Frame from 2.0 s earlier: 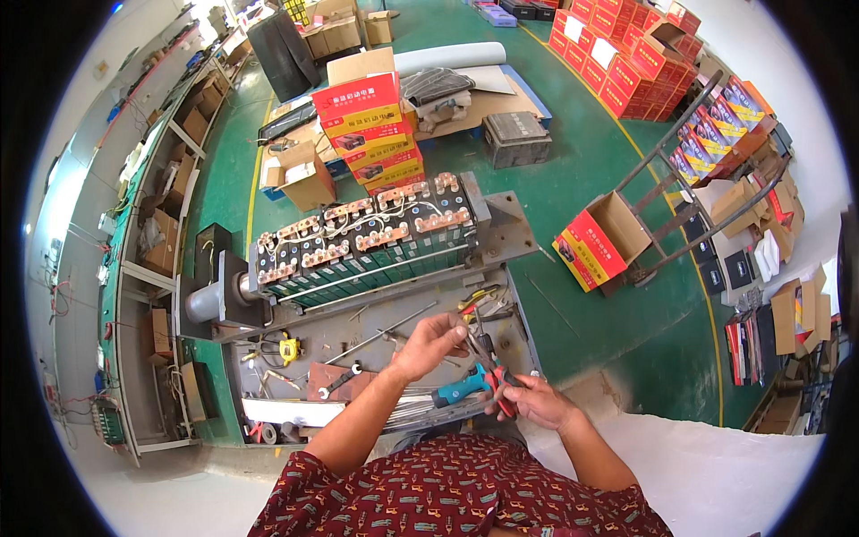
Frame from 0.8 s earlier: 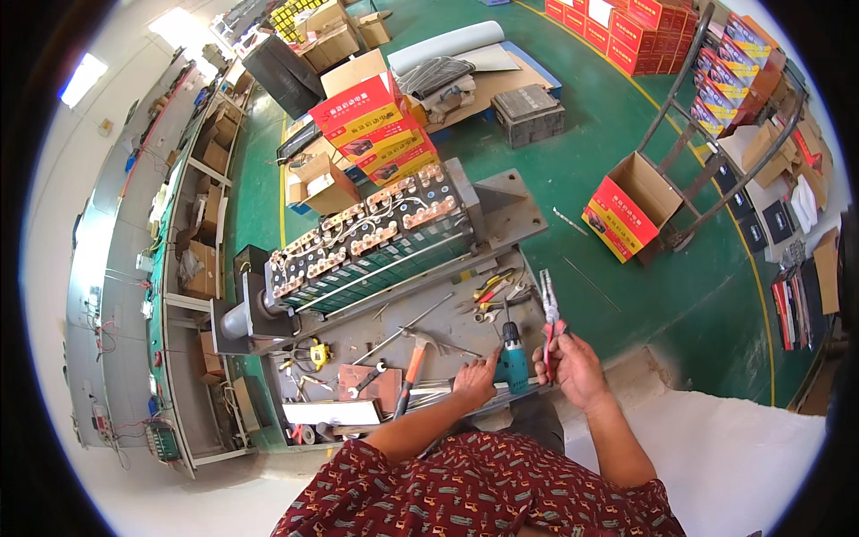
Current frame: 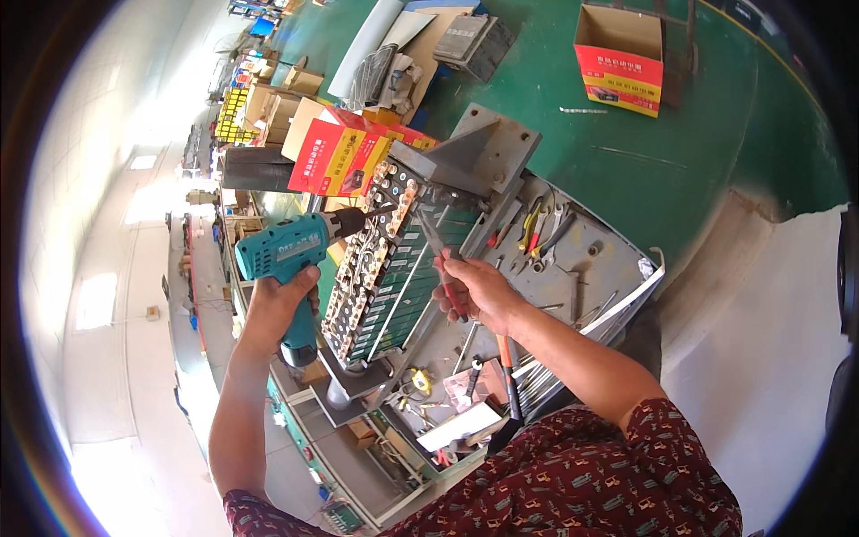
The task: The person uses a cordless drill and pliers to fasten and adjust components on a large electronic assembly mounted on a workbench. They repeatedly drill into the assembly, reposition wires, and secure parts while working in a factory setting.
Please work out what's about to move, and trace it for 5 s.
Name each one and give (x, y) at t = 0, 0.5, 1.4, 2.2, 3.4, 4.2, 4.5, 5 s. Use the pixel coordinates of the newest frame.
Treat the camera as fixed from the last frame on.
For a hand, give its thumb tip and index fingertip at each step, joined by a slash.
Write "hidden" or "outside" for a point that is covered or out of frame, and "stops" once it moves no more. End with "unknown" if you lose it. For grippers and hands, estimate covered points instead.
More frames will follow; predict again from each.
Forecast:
teal cordless drill: (290, 251) (292, 218) (291, 199) (291, 196) (291, 196) (293, 199) (291, 204) (296, 210)
red-handled needle-nose pliers: (444, 259) (437, 251) (422, 243) (422, 245) (426, 240) (427, 242) (428, 245) (447, 246)
left hand: (316, 267)/(312, 264) (312, 240)/(306, 240) (302, 223)/(294, 225) (302, 228)/(295, 226) (307, 213)/(301, 218) (313, 222)/(308, 228) (318, 228)/(313, 232) (329, 231)/(323, 241)
right hand: (449, 259)/(436, 269) (438, 260)/(435, 278) (414, 247)/(412, 270) (414, 250)/(410, 271) (418, 245)/(420, 268) (420, 248)/(425, 269) (423, 247)/(426, 270) (445, 251)/(440, 262)

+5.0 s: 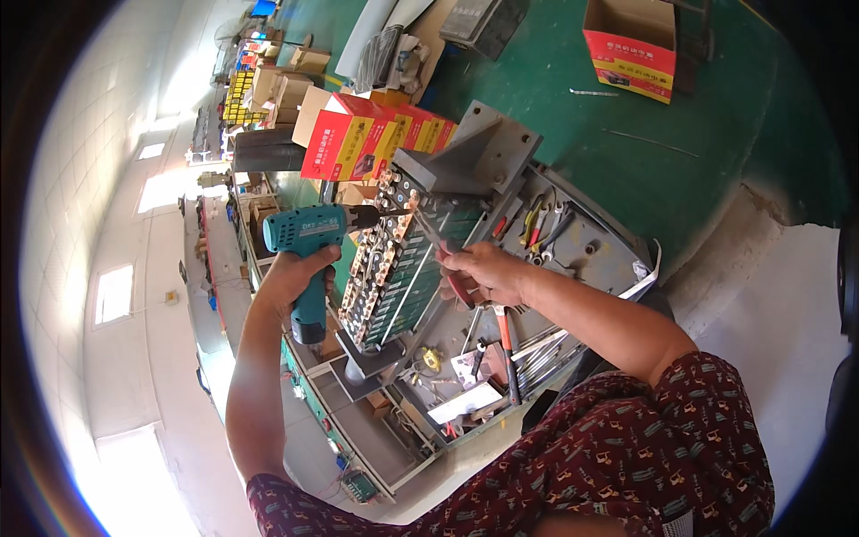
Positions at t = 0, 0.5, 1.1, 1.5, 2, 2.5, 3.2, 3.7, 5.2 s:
teal cordless drill: (307, 232) (310, 227) (317, 232) (326, 249) (330, 233) (336, 258) (332, 241) (360, 264) (548, 228)
red-handled needle-nose pliers: (447, 252) (443, 244) (450, 267) (579, 201) (643, 89) (545, 13) (440, 42) (390, 87) (384, 157)
left hand: (339, 248)/(334, 253) (339, 245)/(335, 248) (346, 249)/(343, 246) (355, 257)/(351, 255) (367, 240)/(362, 237) (365, 252)/(365, 260) (356, 237)/(354, 242) (371, 230)/(356, 252) (496, 143)/(503, 151)
right hand: (444, 258)/(441, 266) (445, 248)/(439, 258) (460, 294)/(479, 296) (598, 211)/(594, 215) (660, 99)/(652, 104) (559, 14)/(556, 22) (448, 37)/(453, 45) (393, 77)/(403, 85) (378, 146)/(386, 143)

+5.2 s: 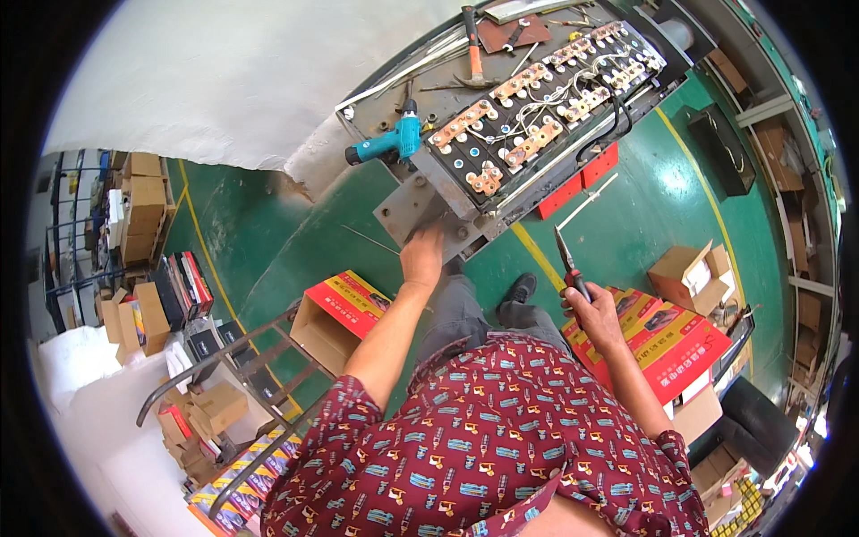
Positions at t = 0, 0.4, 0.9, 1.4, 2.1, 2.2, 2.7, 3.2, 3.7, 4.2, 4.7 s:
red-handled needle-nose pliers: (572, 274) (588, 281) (592, 282) (590, 286) (589, 290) (590, 289) (591, 289) (609, 283) (604, 269) (584, 259) (594, 253)
left hand: (440, 236)/(437, 225) (437, 232)/(429, 227) (453, 227)/(448, 222) (448, 240)/(448, 230) (446, 221)/(440, 217) (445, 221)/(439, 217) (444, 232)/(441, 229) (448, 234)/(441, 230) (497, 260)/(495, 259) (550, 281)/(547, 278) (547, 278)/(545, 270)
right hand: (568, 290)/(566, 295) (585, 296)/(581, 300) (590, 296)/(584, 298) (588, 299)/(581, 301) (587, 302)/(580, 302) (587, 302)/(580, 302) (589, 300)/(581, 300) (601, 297)/(604, 294) (578, 294)/(588, 267) (560, 287)/(567, 268) (567, 277)/(577, 246)

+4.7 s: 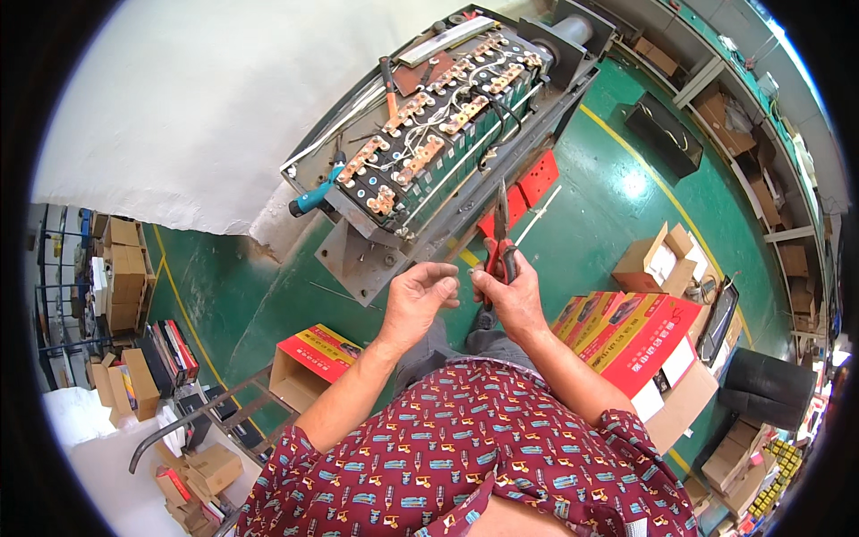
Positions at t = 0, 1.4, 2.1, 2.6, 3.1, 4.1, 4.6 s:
red-handled needle-nose pliers: (501, 247) (507, 247) (522, 264) (495, 282) (493, 275) (497, 271) (537, 279)
left hand: (453, 277)/(453, 272) (410, 184)/(412, 178) (409, 168)/(403, 163) (417, 164)/(405, 159) (414, 164)/(412, 160) (405, 145)/(407, 142) (354, 245)/(354, 240)
right hand: (476, 274)/(486, 246) (489, 275)/(494, 247) (508, 289)/(513, 264) (492, 305)/(496, 281) (488, 301)/(493, 278) (495, 294)/(504, 271) (528, 293)/(527, 296)

